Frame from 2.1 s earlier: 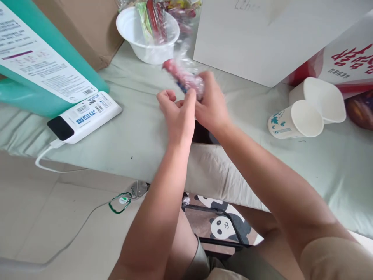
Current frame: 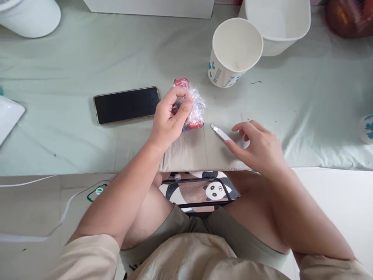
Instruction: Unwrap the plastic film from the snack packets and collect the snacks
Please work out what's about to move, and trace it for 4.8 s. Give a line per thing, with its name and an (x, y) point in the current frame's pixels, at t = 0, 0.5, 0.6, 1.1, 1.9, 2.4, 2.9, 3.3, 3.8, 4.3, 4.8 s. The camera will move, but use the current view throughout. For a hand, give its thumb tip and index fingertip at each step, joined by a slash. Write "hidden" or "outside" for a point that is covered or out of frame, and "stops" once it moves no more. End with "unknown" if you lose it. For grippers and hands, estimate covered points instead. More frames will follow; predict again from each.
white utility knife: (224, 137) (230, 133) (225, 135) (218, 140) (247, 116) (253, 121) stops
clear plastic film: (191, 107) (206, 110) (209, 112) (204, 105) (202, 108) (214, 113) (198, 141) (213, 141) (220, 112) (225, 92) (192, 78)
red snack packet: (188, 103) (213, 107) (220, 110) (213, 108) (206, 103) (218, 111) (212, 124) (225, 138) (242, 121) (258, 115) (223, 136)
blue snack packet: (188, 126) (204, 128) (208, 131) (203, 127) (214, 114) (210, 124) (217, 133) (213, 139) (223, 126) (249, 124) (238, 116)
left hand: (193, 97)/(193, 100) (216, 112)/(206, 96) (221, 115)/(210, 98) (213, 103)/(204, 91) (191, 94)/(200, 95) (205, 102)/(204, 102) (207, 101)/(209, 113) (227, 147)/(222, 122) (219, 108)/(208, 121) (211, 84)/(204, 103) (192, 70)/(176, 105)
right hand: (228, 141)/(232, 136) (226, 134)/(226, 138) (222, 134)/(220, 139) (210, 142)/(216, 159) (251, 120)/(253, 111) (233, 137)/(233, 143) (225, 141)/(229, 127) (264, 111)/(255, 118) (229, 127)/(229, 110) (250, 114)/(221, 117) (241, 119)/(212, 119)

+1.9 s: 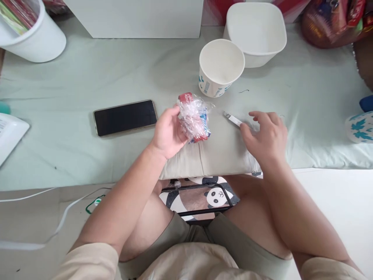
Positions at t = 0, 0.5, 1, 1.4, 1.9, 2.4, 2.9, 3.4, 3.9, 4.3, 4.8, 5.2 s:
white square bowl: (255, 33) (255, 33) (255, 33) (255, 33) (255, 33) (255, 33) (255, 33) (255, 33) (255, 33) (255, 33) (255, 39) (248, 69)
white utility knife: (238, 122) (243, 128) stops
clear plastic film: (194, 117) (204, 122) (192, 148) (206, 148) (210, 120) (209, 106) (179, 95) (147, 92) (180, 112) (179, 108) (177, 112) (160, 103)
red snack packet: (192, 116) (202, 121) (198, 133) (213, 144) (222, 129) (232, 124) (206, 144) (204, 125) (269, 85) outside (241, 86) (241, 86)
blue snack packet: (202, 124) (198, 133) (205, 141) (202, 146) (208, 134) (228, 132) (219, 126) (220, 138) (282, 115) (275, 6) (223, 76) (223, 76)
left hand: (183, 106)/(192, 106) (196, 113)/(196, 112) (198, 112)/(201, 122) (218, 153)/(214, 129) (209, 117)/(200, 129) (197, 99)/(191, 116) (176, 91)/(167, 118) (117, 71)/(129, 96) (160, 90)/(152, 102) (164, 93)/(156, 103) (162, 92)/(153, 102) (132, 83)/(128, 102)
right hand: (242, 125)/(244, 117) (224, 143)/(223, 149) (216, 147)/(219, 135) (249, 118)/(244, 124) (219, 134)/(220, 118) (236, 122)/(212, 125) (229, 127)/(204, 127) (226, 131)/(204, 132) (262, 124)/(257, 115) (260, 27)/(259, 35) (240, 71)/(240, 65) (238, 101)/(233, 103)

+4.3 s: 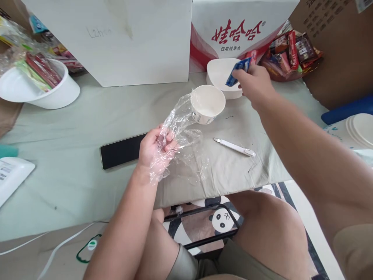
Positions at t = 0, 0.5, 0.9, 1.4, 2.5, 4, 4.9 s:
white square bowl: (224, 77) (231, 82) (231, 103) (228, 110) stops
clear plastic film: (180, 140) (178, 143) (165, 138) (168, 156) (188, 172) (180, 172) (174, 176)
red snack packet: (251, 59) (228, 114) stops
blue snack packet: (239, 71) (213, 108) stops
left hand: (167, 130)/(161, 138) (165, 130)/(159, 138) (143, 127)/(139, 141) (133, 133)/(139, 156) (157, 150)/(163, 166) (136, 137)/(143, 141) (121, 144)/(124, 146)
right hand: (233, 76)/(233, 80) (225, 103)/(224, 99) (227, 126)/(223, 128) (214, 164)/(213, 148) (223, 159)/(222, 138) (215, 152)/(212, 158) (210, 178)/(213, 169)

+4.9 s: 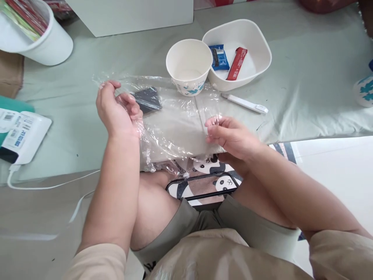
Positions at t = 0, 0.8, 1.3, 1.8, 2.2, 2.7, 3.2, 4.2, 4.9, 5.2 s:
clear plastic film: (172, 124) (158, 152) (183, 136) (210, 128) (200, 115) (203, 127) (201, 125) (196, 118) (187, 113) (192, 129)
left hand: (114, 88)/(117, 88) (111, 94)/(120, 94) (112, 94)/(129, 100) (168, 139)/(168, 135) (181, 136)/(177, 122) (171, 122)/(166, 117) (137, 113)/(140, 121) (146, 106)/(131, 98) (135, 117)/(130, 126) (140, 101)/(130, 110)
right hand: (209, 122)/(213, 119) (201, 144)/(198, 129) (225, 126)/(227, 118) (258, 108)/(264, 102) (247, 110)/(254, 108) (244, 111)/(250, 111) (258, 103)/(267, 105) (254, 106)/(255, 99) (243, 117)/(247, 128) (249, 109)/(247, 103)

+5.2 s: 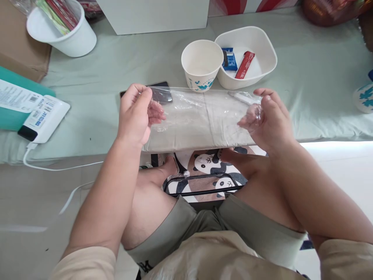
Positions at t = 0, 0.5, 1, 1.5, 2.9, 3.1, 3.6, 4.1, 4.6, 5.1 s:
clear plastic film: (201, 117) (198, 132) (210, 141) (214, 122) (211, 124) (206, 120) (210, 114) (212, 116) (206, 121) (206, 126)
left hand: (157, 88)/(146, 96) (158, 91)/(156, 100) (164, 80)/(173, 93) (204, 118)/(186, 83) (199, 119)/(190, 110) (196, 113)/(188, 103) (199, 119)/(195, 114) (192, 118)/(194, 105) (193, 125)/(187, 112) (186, 114)/(185, 103)
right hand: (255, 99)/(253, 97) (255, 102)/(261, 91) (209, 132)/(217, 134) (225, 110)/(231, 106) (223, 120)/(229, 118) (216, 127)/(221, 128) (216, 125)/(222, 129) (227, 118)/(226, 109) (222, 126)/(227, 118) (212, 143)/(214, 146)

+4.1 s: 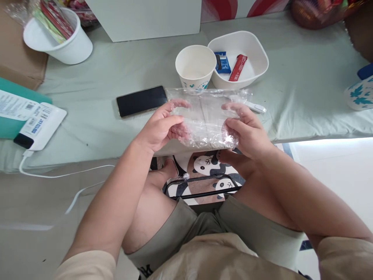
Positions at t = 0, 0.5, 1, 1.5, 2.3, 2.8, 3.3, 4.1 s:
clear plastic film: (207, 119) (201, 123) (202, 129) (204, 128) (203, 109) (196, 63) hidden hidden
round white plastic bowl: (58, 37) (58, 37) (58, 37) (58, 37) (58, 37) (58, 37) (58, 37) (60, 46)
film-wrapped green and red snack bundle: (54, 21) (54, 21) (54, 21) (54, 21) (54, 21) (54, 21) (54, 21) (2, 27)
left hand: (187, 121)/(189, 109) (188, 128)/(182, 115) (182, 117)/(180, 107) (201, 131)/(204, 119) (199, 110)/(195, 114) (167, 86)/(170, 98) (122, 73)/(135, 88) (62, 83)/(74, 92)
right hand: (222, 120)/(220, 111) (217, 128)/(222, 120) (208, 145)/(210, 148) (210, 131)/(214, 121) (207, 111)/(210, 107) (201, 49)/(190, 43) (189, 72)/(191, 83) (73, 58)/(75, 66)

